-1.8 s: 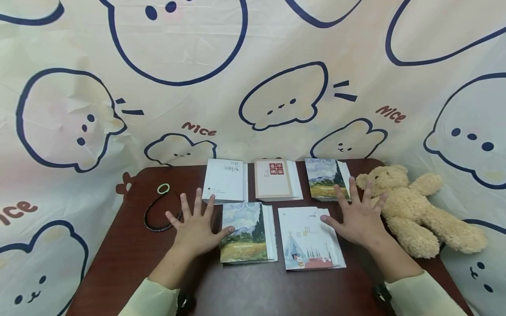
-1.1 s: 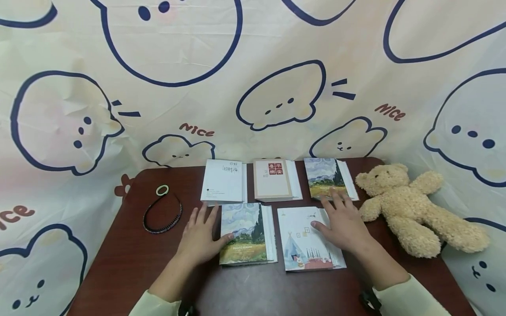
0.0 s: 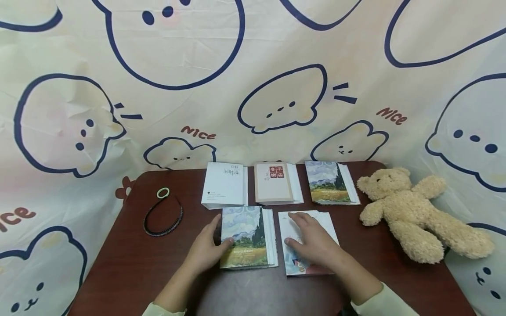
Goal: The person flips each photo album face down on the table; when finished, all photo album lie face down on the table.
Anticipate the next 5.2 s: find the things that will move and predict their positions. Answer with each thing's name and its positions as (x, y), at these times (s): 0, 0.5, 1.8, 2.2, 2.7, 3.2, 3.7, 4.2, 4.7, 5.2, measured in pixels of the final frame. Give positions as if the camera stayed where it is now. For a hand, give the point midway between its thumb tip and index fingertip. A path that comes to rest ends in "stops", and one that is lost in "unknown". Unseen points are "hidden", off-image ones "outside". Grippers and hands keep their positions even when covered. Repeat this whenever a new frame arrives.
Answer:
landscape painting photo album with green spine: (247, 237) (247, 237) (246, 237) (245, 237) (242, 237) (239, 236) stops
right hand: (282, 227) (269, 232) (253, 244) (252, 246) (249, 247) (246, 247) (243, 248) (239, 248) stops

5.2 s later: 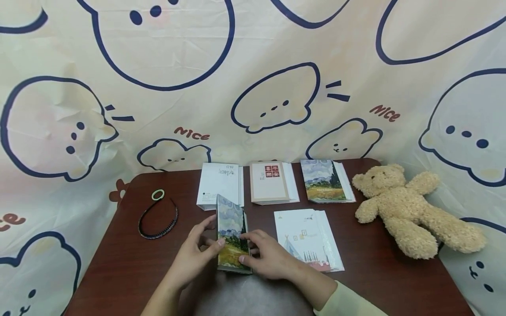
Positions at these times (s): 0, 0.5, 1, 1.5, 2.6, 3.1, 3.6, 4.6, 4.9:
landscape painting photo album with green spine: (232, 233) (235, 234) (238, 232) (241, 232) (254, 231) (260, 230) (258, 232) (247, 236) (244, 237)
left hand: (216, 227) (220, 226) (219, 222) (226, 225) (241, 226) (248, 231) (246, 233) (238, 236) (235, 238)
right hand: (233, 246) (233, 244) (234, 237) (239, 228) (254, 223) (263, 222) (264, 223) (260, 231) (258, 233)

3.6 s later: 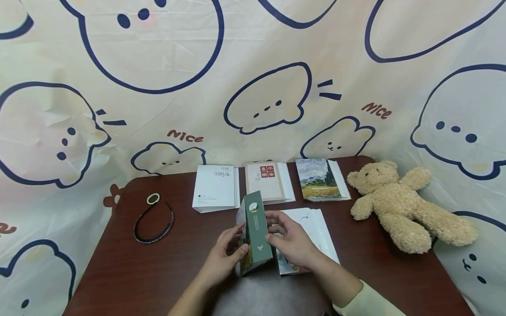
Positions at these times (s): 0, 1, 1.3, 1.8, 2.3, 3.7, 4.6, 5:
landscape painting photo album with green spine: (254, 233) (244, 237) (240, 239) (235, 242) (231, 243) (226, 247) stops
left hand: (242, 234) (234, 238) (231, 239) (228, 242) (226, 244) (222, 248) (245, 241) (251, 239)
right hand: (260, 223) (256, 231) (254, 234) (251, 238) (249, 241) (245, 248) (262, 243) (275, 240)

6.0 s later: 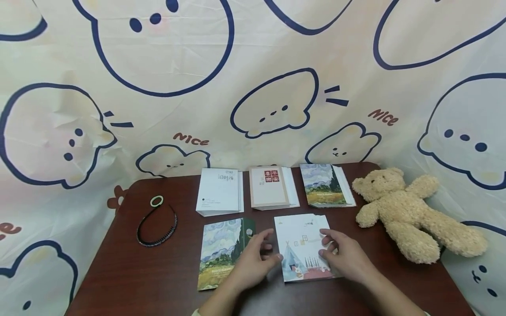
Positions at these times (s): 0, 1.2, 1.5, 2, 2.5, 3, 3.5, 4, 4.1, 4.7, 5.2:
white illustrated photo album with light blue spine: (308, 247) (308, 246) (308, 246) (307, 246) (302, 245) (296, 242) (291, 240) (286, 238) (285, 238) (281, 237) (278, 238)
right hand: (315, 241) (321, 246) (319, 248) (318, 249) (313, 249) (306, 245) (300, 244) (295, 243) (294, 242) (288, 243) (284, 243)

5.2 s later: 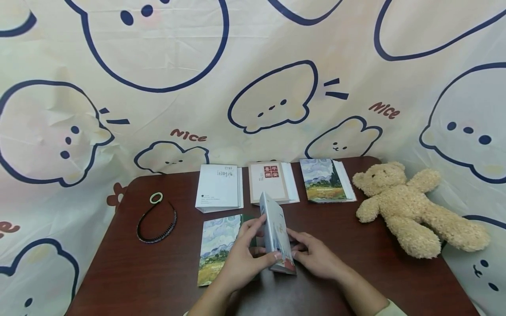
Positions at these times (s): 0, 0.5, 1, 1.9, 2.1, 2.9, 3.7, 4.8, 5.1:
white illustrated photo album with light blue spine: (277, 234) (276, 234) (278, 233) (289, 232) (292, 231) (304, 231) (311, 235) (306, 239) (302, 240)
left hand: (267, 231) (269, 232) (269, 229) (279, 234) (282, 237) (293, 247) (291, 252) (283, 253) (279, 253)
right hand: (283, 240) (278, 242) (281, 239) (291, 230) (295, 227) (314, 223) (326, 226) (323, 235) (321, 236)

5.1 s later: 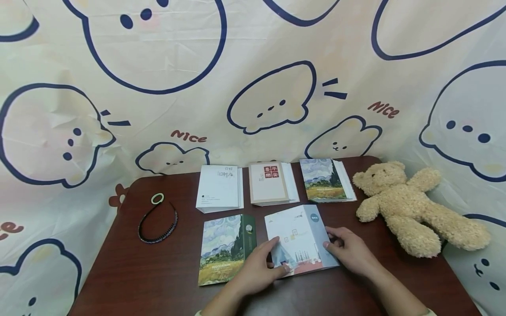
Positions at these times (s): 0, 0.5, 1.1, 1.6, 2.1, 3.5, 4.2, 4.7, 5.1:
white illustrated photo album with light blue spine: (301, 240) (295, 241) (291, 242) stops
left hand: (279, 252) (274, 251) (271, 251) (272, 244) (275, 233) (299, 204) (303, 194) (307, 192) (308, 193)
right hand: (320, 236) (314, 238) (310, 241) (310, 242) (314, 236) (324, 195) (325, 186) stops

